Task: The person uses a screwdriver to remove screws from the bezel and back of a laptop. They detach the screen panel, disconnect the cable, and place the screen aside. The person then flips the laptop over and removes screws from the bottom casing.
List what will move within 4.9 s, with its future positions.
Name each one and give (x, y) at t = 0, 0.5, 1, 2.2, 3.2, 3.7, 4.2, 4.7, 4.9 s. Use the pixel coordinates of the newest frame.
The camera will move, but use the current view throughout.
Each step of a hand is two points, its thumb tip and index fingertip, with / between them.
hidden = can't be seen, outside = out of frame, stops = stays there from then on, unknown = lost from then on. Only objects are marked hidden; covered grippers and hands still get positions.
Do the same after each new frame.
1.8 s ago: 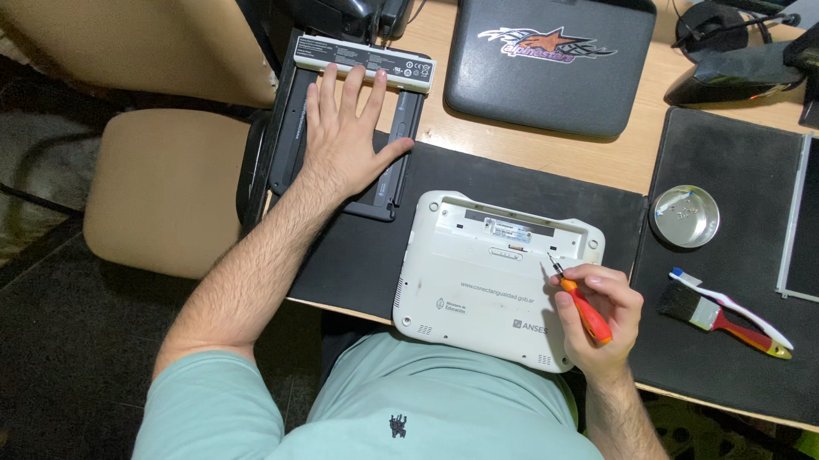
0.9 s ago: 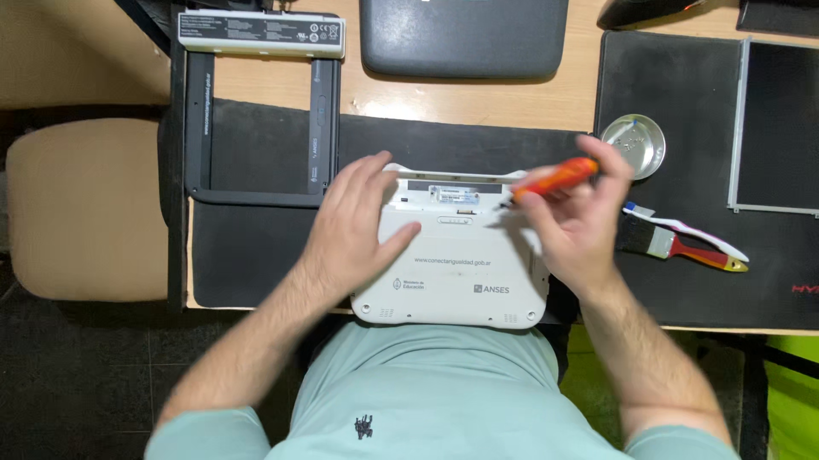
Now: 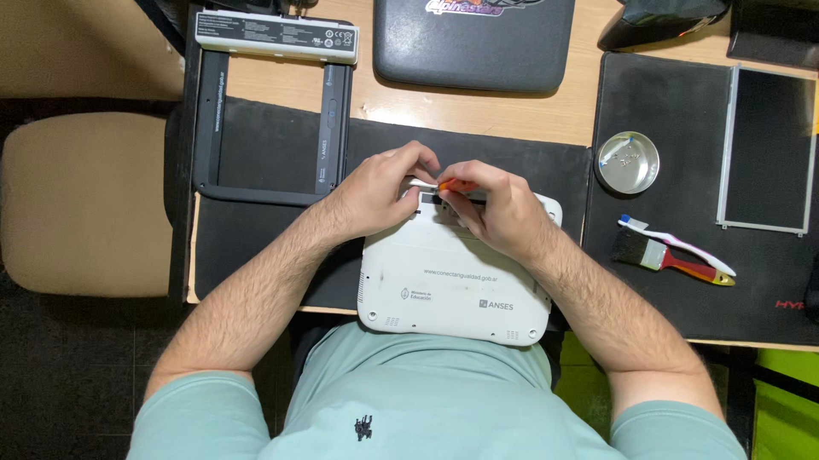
red and orange screwdriver: (453, 187) (441, 197) (451, 205) (461, 194) (457, 193) (460, 188) (468, 185) (480, 183) (563, 161)
right hand: (447, 190)/(456, 169) (440, 197)/(445, 189) (457, 211)/(461, 185) (452, 206)/(460, 181) (466, 194)/(434, 178) (473, 186)/(440, 177) (488, 182)/(451, 175) (504, 182)/(462, 172) (609, 167)/(565, 145)

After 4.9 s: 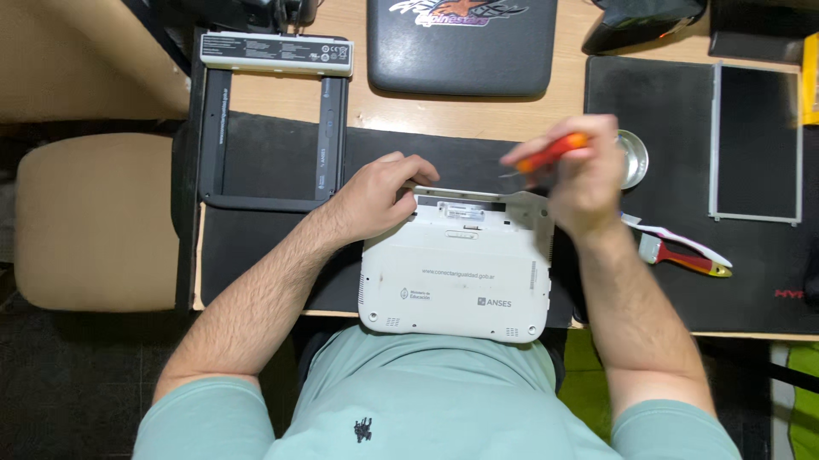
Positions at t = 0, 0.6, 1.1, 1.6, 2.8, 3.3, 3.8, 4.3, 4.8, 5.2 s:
red and orange screwdriver: (545, 155) (670, 125) (683, 116) (656, 121) (514, 195) (509, 201) (498, 199) (508, 194) (504, 192) (514, 197)
white laptop: (457, 263) (457, 262) (457, 263) (457, 263) (437, 262) stops
round metal screw tin: (627, 160) (627, 160) (627, 160) (596, 154) (565, 157) stops
right hand: (587, 157)/(548, 140) (635, 132)/(645, 137) (654, 128)/(667, 133) (626, 137)/(631, 143) (492, 198)/(510, 188) (491, 199)/(503, 194) (496, 207)/(493, 189) (515, 199)/(514, 179) (513, 186)/(509, 180) (506, 209)/(509, 194)

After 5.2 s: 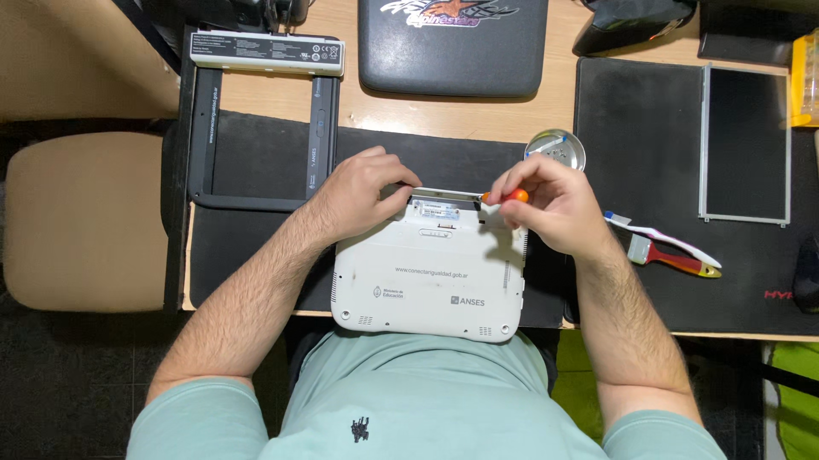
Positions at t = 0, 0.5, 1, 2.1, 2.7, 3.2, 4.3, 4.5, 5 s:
red and orange screwdriver: (507, 197) (499, 203) (490, 211) (507, 195) (596, 137) (606, 123) (459, 195) stops
right hand: (498, 208)/(502, 193) (501, 203)/(484, 203) (497, 207)/(474, 200) (514, 201)/(490, 192) (568, 136)/(584, 117) (586, 119)/(592, 127) (449, 194)/(452, 182) stops

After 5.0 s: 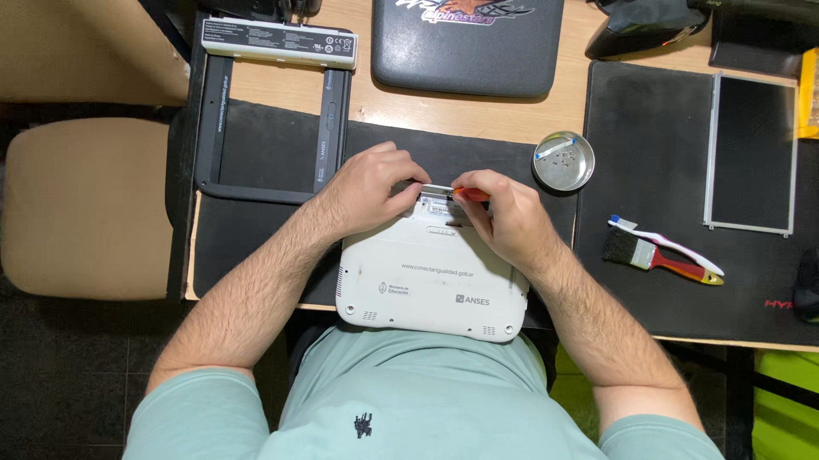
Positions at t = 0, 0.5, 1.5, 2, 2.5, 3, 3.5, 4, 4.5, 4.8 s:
red and orange screwdriver: (470, 194) (463, 196) (471, 194) (477, 196) (473, 192) (474, 198) (476, 192) (480, 188) (476, 194) (519, 183)
right hand: (459, 195)/(464, 183) (462, 205)/(460, 183) (481, 189)/(456, 186) (470, 204)/(476, 184) (482, 188)/(457, 179) (474, 199)/(472, 182) (477, 190)/(460, 186) (481, 193)/(467, 180) (472, 202)/(468, 186) (549, 187)/(519, 168)

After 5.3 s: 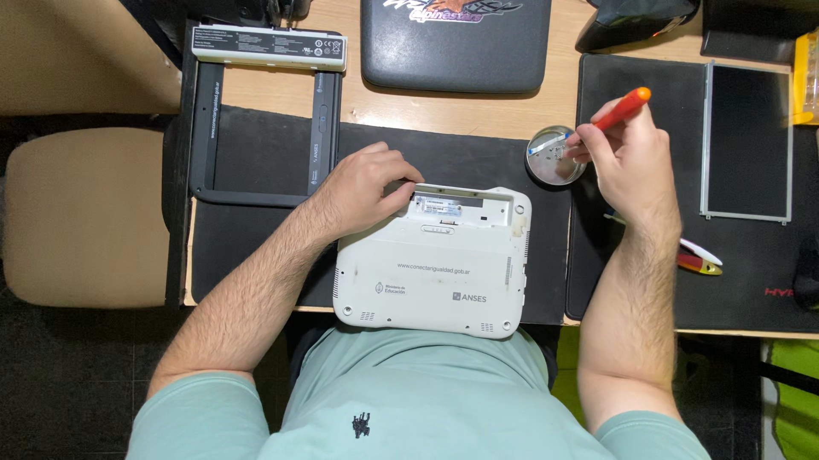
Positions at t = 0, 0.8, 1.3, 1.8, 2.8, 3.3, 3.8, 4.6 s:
red and orange screwdriver: (613, 116) (542, 193) (540, 196) (528, 197) (530, 196) stops
right hand: (586, 125)/(595, 125) (517, 204)/(535, 192) (516, 207)/(533, 196) (541, 191)/(514, 208) (539, 198)/(533, 182) (539, 182)/(527, 183) (544, 179)/(512, 179) (536, 202)/(527, 179)

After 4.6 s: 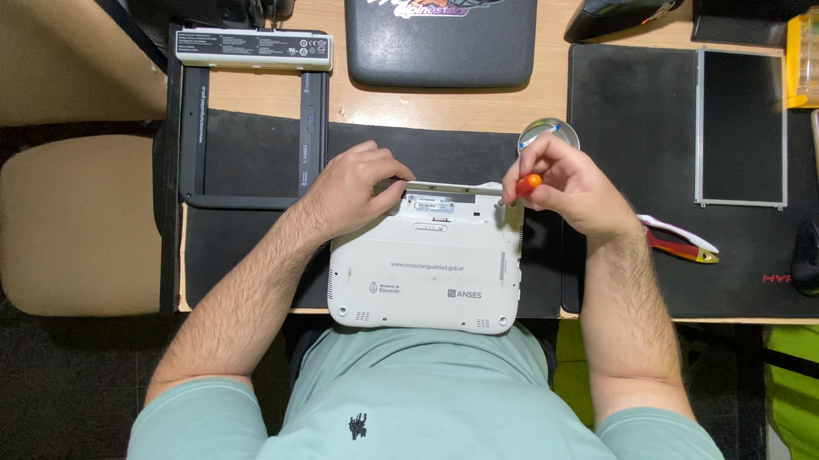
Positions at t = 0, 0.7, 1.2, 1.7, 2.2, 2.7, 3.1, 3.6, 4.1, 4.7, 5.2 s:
red and orange screwdriver: (526, 185) (527, 170) (517, 174) (516, 175) (522, 187) (518, 184) (524, 176) (594, 131) (608, 110) (481, 178) (478, 183)
right hand: (528, 195)/(519, 172) (539, 164)/(510, 153) (524, 173)/(499, 166) (522, 172)/(496, 167) (536, 169)/(512, 184) (520, 194)/(504, 176) (512, 190)/(503, 173) (632, 108)/(612, 106) (587, 115)/(585, 123) (460, 189)/(475, 167) (461, 192)/(476, 165)

